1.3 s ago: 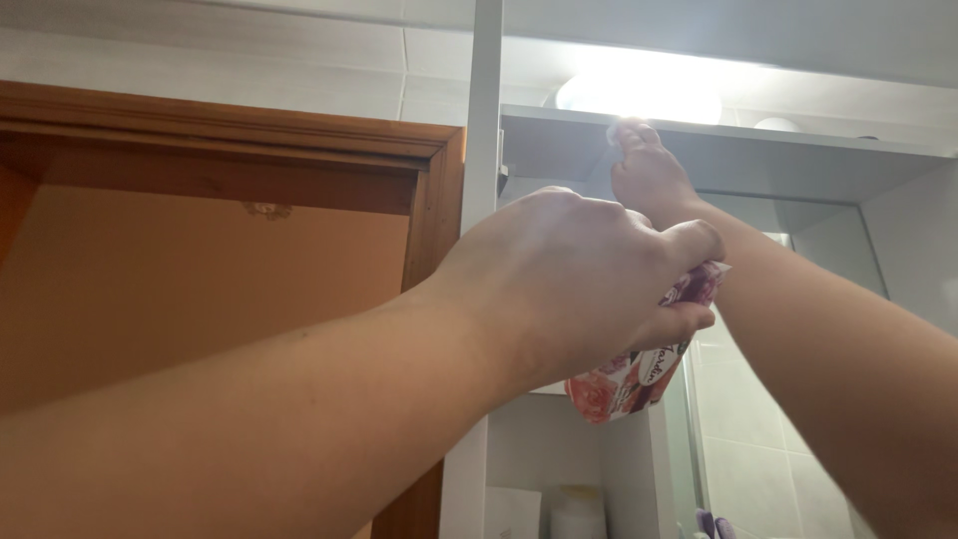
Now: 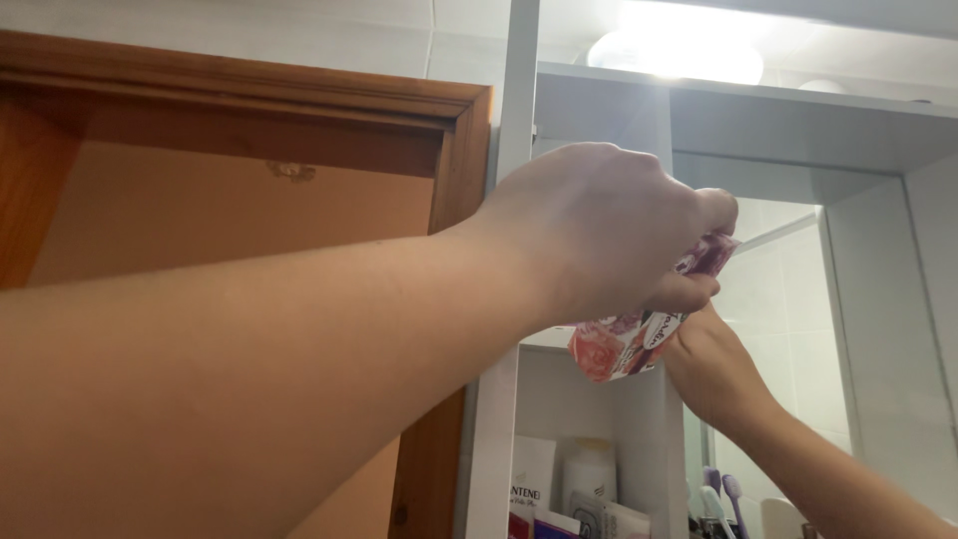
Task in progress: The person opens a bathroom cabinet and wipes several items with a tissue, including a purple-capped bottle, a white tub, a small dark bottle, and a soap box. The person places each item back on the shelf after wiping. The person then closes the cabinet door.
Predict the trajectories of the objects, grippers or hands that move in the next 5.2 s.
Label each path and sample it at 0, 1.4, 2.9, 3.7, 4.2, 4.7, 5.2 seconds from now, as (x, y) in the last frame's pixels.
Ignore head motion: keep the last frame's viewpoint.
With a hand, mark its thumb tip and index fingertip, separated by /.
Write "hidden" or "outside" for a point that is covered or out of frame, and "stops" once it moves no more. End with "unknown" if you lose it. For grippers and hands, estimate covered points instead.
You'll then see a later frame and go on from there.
floral Le Jardin soap box: (644, 322) (643, 323) outside outside outside outside outside
left hand: (706, 297)/(693, 243) (684, 283)/(664, 230) outside outside outside outside outside
right hand: (660, 322)/(643, 299) (661, 304)/(644, 270) outside outside outside outside outside

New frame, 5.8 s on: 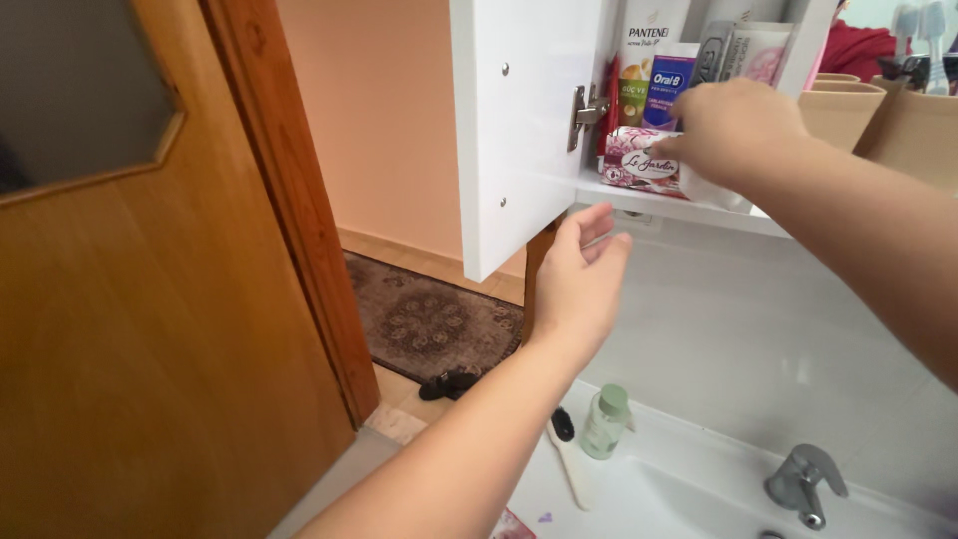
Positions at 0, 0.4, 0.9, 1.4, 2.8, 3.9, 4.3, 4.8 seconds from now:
floral Le Jardin soap box: (651, 162) (650, 167) (631, 163) stops
white tissue: (711, 189) (709, 183) (671, 121) (631, 113) (657, 107) (610, 31) outside (599, 290)
white cabinet door: (516, 127) (516, 127) (516, 127) (516, 127) (516, 127) (586, 151) (529, 125) (527, 222)
left hand: (623, 238)/(604, 208) (621, 228)/(608, 196) (605, 224)/(603, 194) (591, 225)/(597, 198) (589, 203)/(600, 170) (581, 40)/outside outside (492, 360)/(419, 318)
right hand: (655, 155)/(681, 122) (650, 171)/(665, 131) (617, 79)/(645, 73) (610, 67)/(623, 62) (611, 52)/(650, 48) (622, 38)/outside outside (622, 258)/(587, 232)

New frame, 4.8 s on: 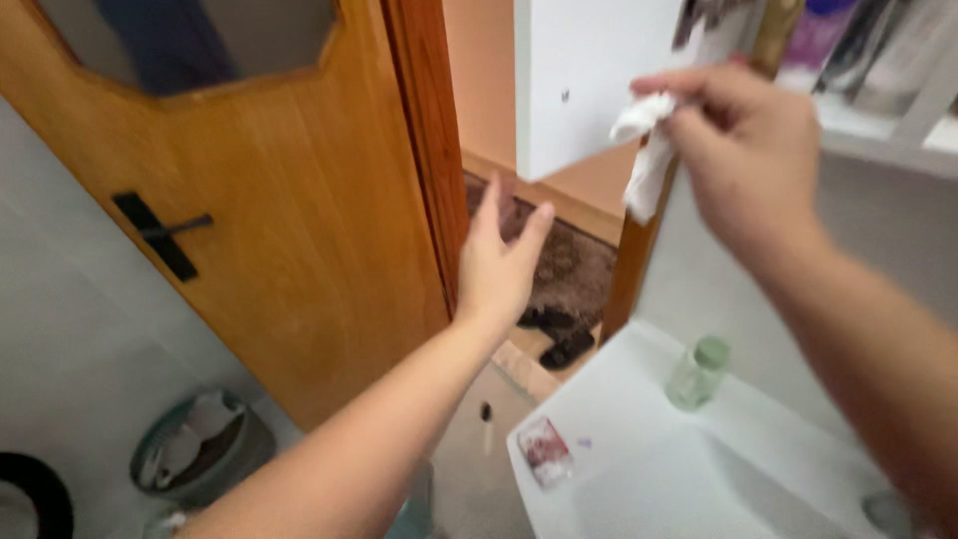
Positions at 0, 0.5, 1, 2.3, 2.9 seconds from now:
white tissue: (645, 147) (567, 408) (514, 492) (436, 494) (418, 487)
left hand: (548, 210)/(499, 174) (540, 378)/(553, 374) (512, 460)/(522, 444) (427, 465)/(442, 462) (406, 466)/(416, 458)
right hand: (673, 118)/(644, 89) (591, 388)/(566, 370) (517, 467)/(512, 452) (448, 442)/(446, 450) (482, 442)/(482, 440)

